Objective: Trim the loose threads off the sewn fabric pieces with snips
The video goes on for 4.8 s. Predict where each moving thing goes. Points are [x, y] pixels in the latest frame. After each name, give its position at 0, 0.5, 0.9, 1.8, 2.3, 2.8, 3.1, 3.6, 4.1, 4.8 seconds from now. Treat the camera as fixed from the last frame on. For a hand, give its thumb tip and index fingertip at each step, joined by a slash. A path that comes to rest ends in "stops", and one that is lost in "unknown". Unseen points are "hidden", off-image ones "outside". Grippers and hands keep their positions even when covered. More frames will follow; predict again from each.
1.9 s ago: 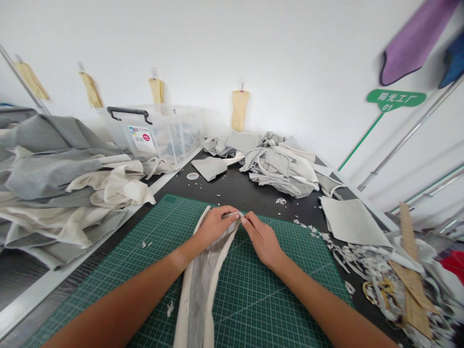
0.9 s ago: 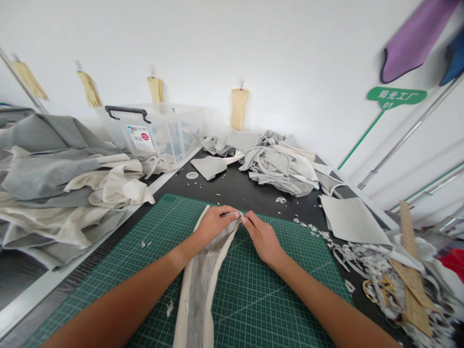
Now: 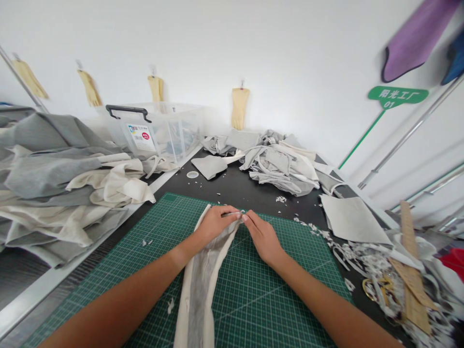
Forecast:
gray fabric strip with cream edges: [203, 276] [202, 274] [203, 272] [226, 262] [212, 194] [225, 192] [240, 224] [264, 262] [256, 252] [250, 254]
blue-handled thread snips: [244, 215] [244, 213] [251, 217] [252, 220] [267, 206] [304, 184] [289, 194] [282, 212] [282, 210] [281, 207]
left hand: [240, 215]/[243, 216] [239, 215]/[243, 215] [241, 215]/[244, 217] [239, 194]/[242, 196] [193, 144]/[193, 145] [164, 142]/[165, 141] [204, 176]/[208, 170] [264, 230]/[270, 222] [260, 225]/[256, 227] [259, 215]/[257, 219]
right hand: [246, 217]/[247, 227] [246, 215]/[246, 223] [244, 218]/[245, 223] [245, 222]/[246, 228] [262, 205]/[258, 209] [293, 187]/[315, 206] [278, 196]/[295, 215] [266, 217]/[281, 237] [263, 212]/[262, 214] [265, 209]/[267, 220]

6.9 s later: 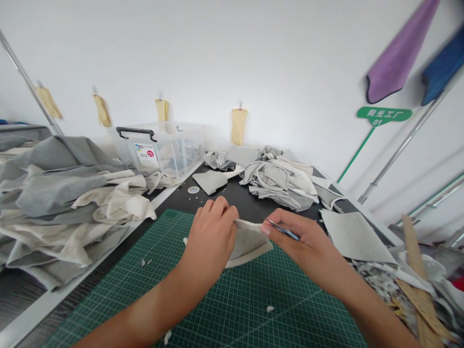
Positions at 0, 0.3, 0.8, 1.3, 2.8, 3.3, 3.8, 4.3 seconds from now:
gray fabric strip with cream edges: [245, 243] [248, 250] [246, 231] [270, 226] [270, 216] [274, 284] [159, 216] [129, 224]
blue-handled thread snips: [283, 230] [296, 227] [337, 212] [379, 192] [392, 189] [296, 230] [302, 215] [278, 229]
left hand: [230, 220]/[235, 225] [216, 219]/[225, 219] [194, 209]/[202, 214] [209, 213]/[219, 209] [201, 187]/[202, 192] [272, 266]/[275, 273] [150, 191]/[152, 194] [121, 216]/[113, 214]
right hand: [265, 225]/[267, 236] [275, 221]/[275, 231] [307, 207]/[305, 214] [347, 189]/[343, 196] [357, 188]/[355, 200] [274, 234]/[280, 248] [280, 216]/[277, 221] [264, 232]/[264, 241]

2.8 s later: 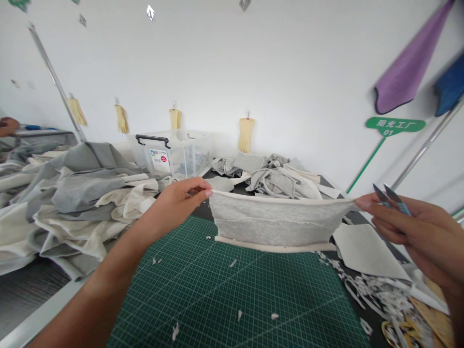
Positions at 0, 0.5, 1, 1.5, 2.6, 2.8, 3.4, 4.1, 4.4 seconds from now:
gray fabric strip with cream edges: [276, 221] [279, 284] [171, 218] [141, 225] [148, 211] [148, 203] [131, 198] [132, 212] [132, 212]
blue-handled thread snips: [392, 201] [300, 236] [306, 222] [283, 234] [228, 276] [229, 277] [230, 279] [226, 272] [227, 269]
heap of gray and cream fabric: [86, 204] [86, 204] [86, 204] [86, 204] [87, 204] [85, 198] [82, 195] [85, 199] [85, 199]
left hand: [213, 192]/[213, 197] [276, 267]/[279, 274] [165, 194]/[166, 197] [136, 217]/[129, 214] [163, 231]/[167, 221] [158, 219]/[165, 210] [145, 205]/[148, 204] [221, 203]/[220, 195] [218, 197]/[219, 196]
right hand: [359, 199]/[359, 210] [279, 238]/[284, 252] [285, 222]/[282, 227] [269, 237]/[270, 246] [229, 274]/[231, 280] [230, 276]/[232, 282] [230, 276]/[232, 282] [230, 272]/[229, 275] [229, 270]/[229, 272]

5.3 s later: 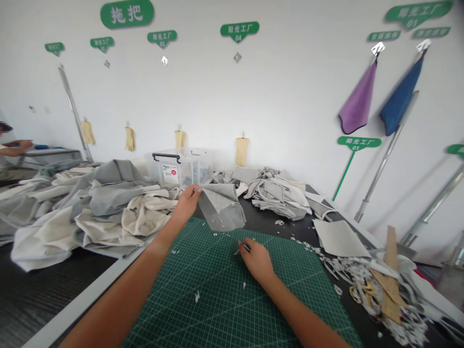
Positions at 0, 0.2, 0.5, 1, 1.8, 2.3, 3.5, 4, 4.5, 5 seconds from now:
blue-handled thread snips: [245, 247] [260, 249] [269, 277] [272, 282] [268, 296] [268, 297] [280, 283] [280, 283] stops
large gray fabric panel: [222, 207] [217, 260] [225, 347] outside outside outside [241, 345] stops
left hand: [202, 191]/[204, 192] [207, 218]/[210, 220] [228, 256]/[231, 255] [229, 271]/[234, 262] [251, 295]/[246, 309] [247, 292]/[248, 300] [224, 271]/[237, 264] stops
right hand: [243, 244]/[245, 253] [255, 248]/[258, 261] [262, 280]/[268, 290] [264, 284]/[267, 294] [260, 294]/[261, 304] [261, 293]/[262, 304] [273, 283]/[276, 295] [272, 283]/[277, 296] stops

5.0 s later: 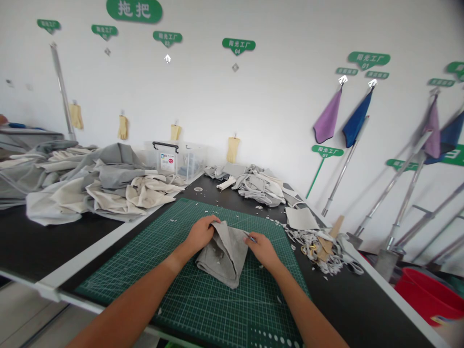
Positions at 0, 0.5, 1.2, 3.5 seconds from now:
blue-handled thread snips: [251, 237] [250, 238] [250, 239] [263, 236]
large gray fabric panel: [225, 253] [224, 254] [224, 254] [230, 277]
left hand: [212, 228]/[222, 224] [212, 228]/[221, 224] [210, 227]/[220, 224] [202, 214]/[202, 216]
right hand: [247, 238]/[250, 246] [246, 238]/[250, 247] [246, 238]/[249, 247] [260, 238]/[258, 240]

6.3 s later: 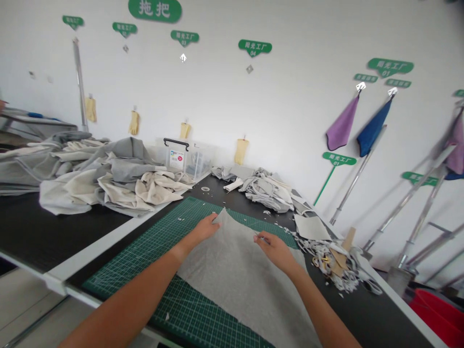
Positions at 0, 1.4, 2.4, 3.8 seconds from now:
blue-handled thread snips: [264, 239] [239, 224] stops
left hand: [220, 224]/[221, 220] [234, 223]/[234, 227] stops
right hand: [257, 236]/[257, 242] [239, 224]/[238, 229] stops

